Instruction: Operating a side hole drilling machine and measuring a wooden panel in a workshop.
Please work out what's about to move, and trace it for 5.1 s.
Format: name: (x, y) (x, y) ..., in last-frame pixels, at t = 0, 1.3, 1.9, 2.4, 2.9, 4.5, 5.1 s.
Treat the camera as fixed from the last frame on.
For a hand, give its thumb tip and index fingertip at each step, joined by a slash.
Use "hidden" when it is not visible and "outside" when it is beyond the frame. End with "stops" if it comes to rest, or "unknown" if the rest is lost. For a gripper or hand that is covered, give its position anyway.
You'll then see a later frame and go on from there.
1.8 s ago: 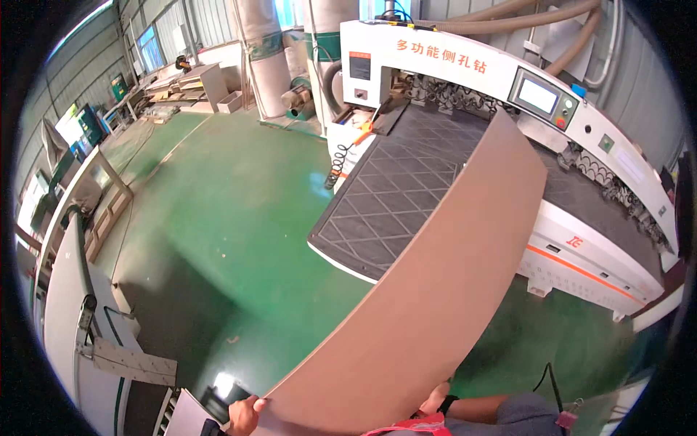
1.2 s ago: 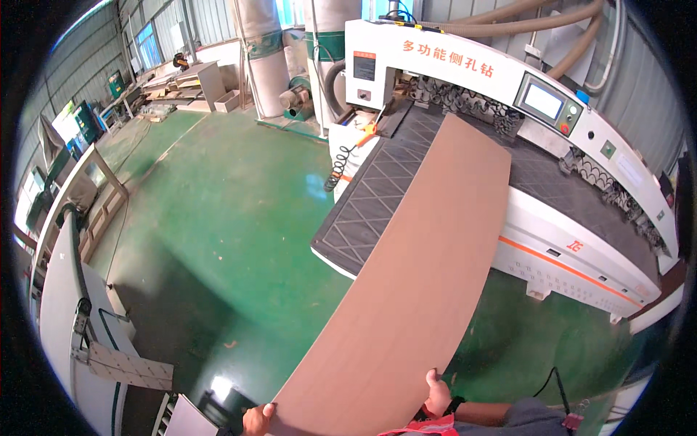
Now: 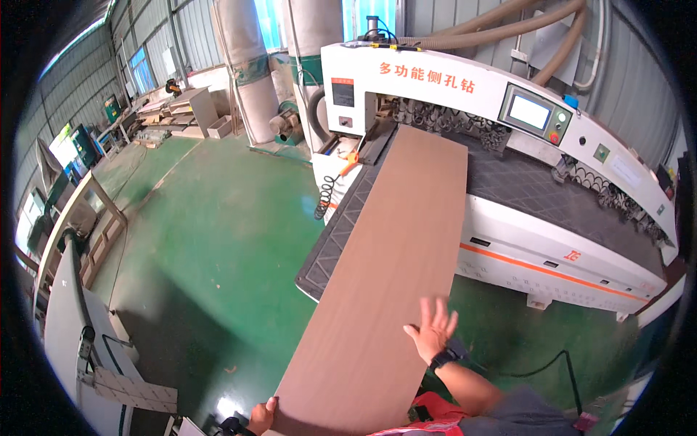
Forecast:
long brown wooden panel: (392, 262) (389, 243) (385, 234) (368, 266) (362, 298) (374, 256) (378, 258)
left hand: (276, 398)/(275, 406) (277, 383)/(276, 385) (282, 341)/(280, 356) outside outside (342, 431)/(338, 419) outside
right hand: (410, 324)/(431, 302) (387, 248)/(391, 228) (390, 221)/(393, 203) (390, 221)/(391, 202) unknown

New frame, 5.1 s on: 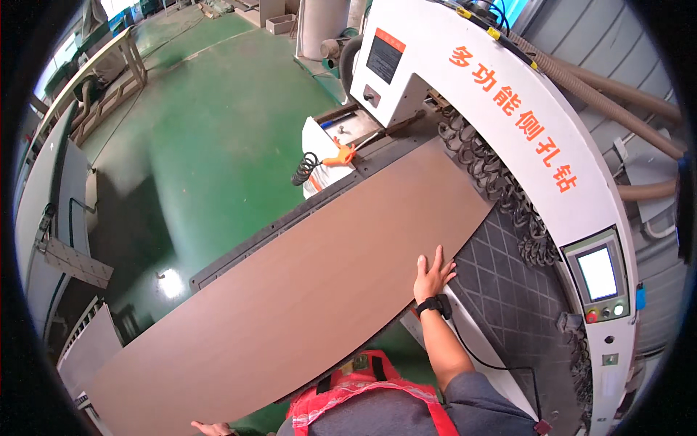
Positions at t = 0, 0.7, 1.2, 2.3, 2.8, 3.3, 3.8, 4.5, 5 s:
long brown wooden panel: (300, 292) (299, 286) (299, 289) (306, 256) (352, 241) (394, 239) (421, 228) (376, 251) (360, 255)
left hand: (191, 419)/(201, 413) (188, 414)/(197, 401) (187, 414)/(198, 402) (364, 245)/(355, 221) (422, 269)/(423, 244) (409, 261)/(414, 237) (413, 259)/(416, 237) (418, 261)/(419, 238) (421, 259)/(420, 236)

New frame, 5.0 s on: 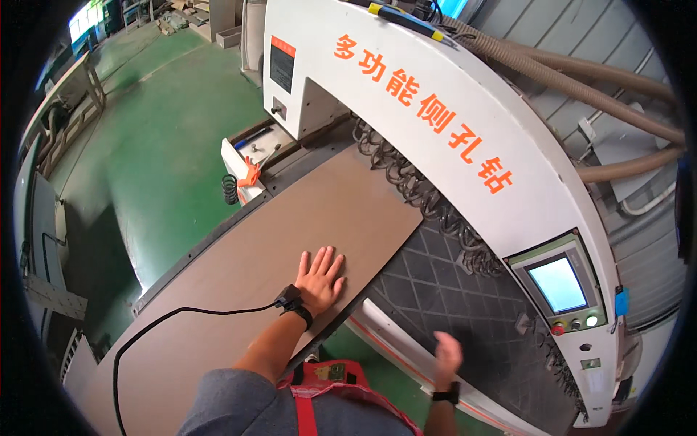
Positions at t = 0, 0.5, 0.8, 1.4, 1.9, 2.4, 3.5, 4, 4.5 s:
long brown wooden panel: (256, 286) (143, 395) stops
left hand: (342, 279)/(339, 255) (310, 282)/(320, 272) (265, 358)/(263, 341) (258, 434)/(251, 426) outside outside (272, 433)/(272, 430) outside (278, 433)/(278, 430)
right hand: (441, 347)/(438, 336) (323, 311)/(331, 295) (313, 313)/(330, 289) (312, 302)/(329, 272) (329, 279)/(335, 264) (306, 288)/(316, 270) (259, 351)/(247, 316) (263, 353)/(246, 315) (265, 354)/(247, 317)

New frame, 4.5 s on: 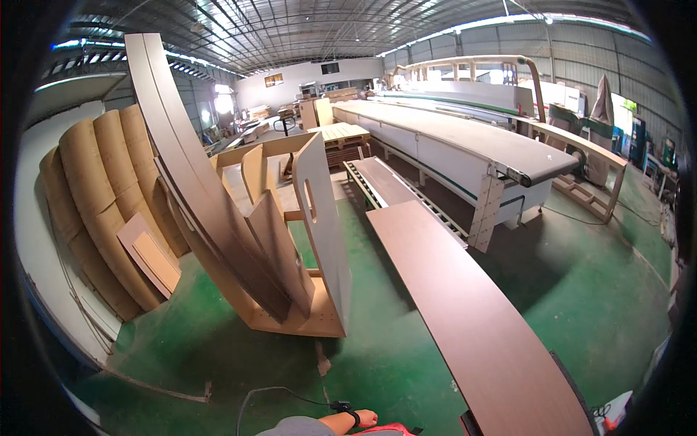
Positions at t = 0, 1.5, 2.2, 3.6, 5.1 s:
long brown wooden panel: (486, 336) (486, 336) (486, 336) (486, 336) (456, 296)
left hand: (375, 424)/(375, 424) (371, 426)/(370, 425) (371, 427)/(372, 425) (380, 416)/(379, 419) (445, 347)/(448, 357)
right hand: outside outside outside outside (478, 363)/(468, 366)

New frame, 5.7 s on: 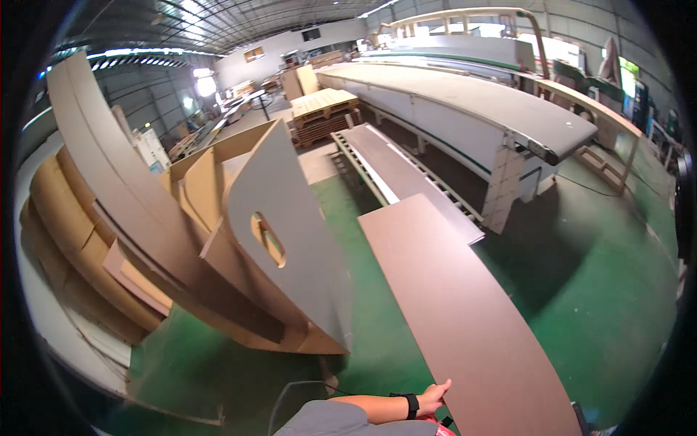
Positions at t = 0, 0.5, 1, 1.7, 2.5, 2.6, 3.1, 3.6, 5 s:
long brown wooden panel: (479, 332) (489, 352) (498, 383) outside outside outside outside hidden hidden
left hand: (451, 380)/(455, 387) (446, 377)/(453, 381) (443, 376)/(452, 382) (459, 388)/(447, 390) (458, 399)/(449, 399) (457, 403)/(448, 402) outside unknown
right hand: (499, 431)/(486, 429) outside outside outside outside stops

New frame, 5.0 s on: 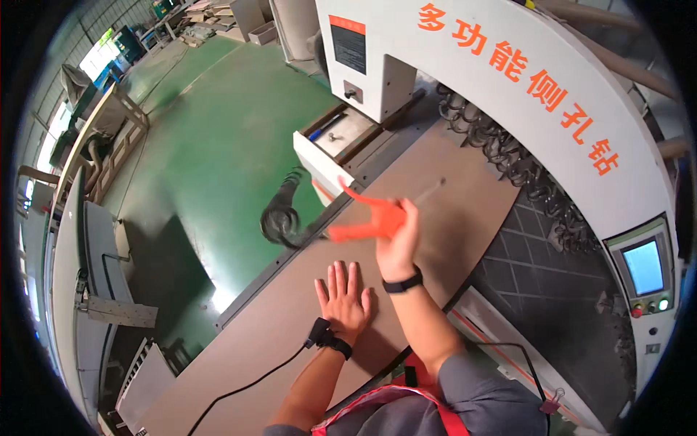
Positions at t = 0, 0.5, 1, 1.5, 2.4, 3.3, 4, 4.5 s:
long brown wooden panel: (327, 305) (335, 292) (337, 293) (337, 293) (331, 296) hidden (330, 292) hidden
orange air blow gun with coiled hose: (381, 218) (470, 343) (448, 364) (462, 345) (482, 196) (475, 171) (458, 171) (400, 180)
left hand: (366, 291)/(351, 265) (366, 286)/(352, 260) (378, 262)/(367, 238) stops
right hand: (409, 200)/(397, 200) (472, 317)/(470, 333) (441, 374)/(431, 368) (463, 332)/(453, 334) (476, 180)/(471, 195) (481, 152)/(474, 162) (459, 151)/(451, 163) (402, 162)/(392, 169)

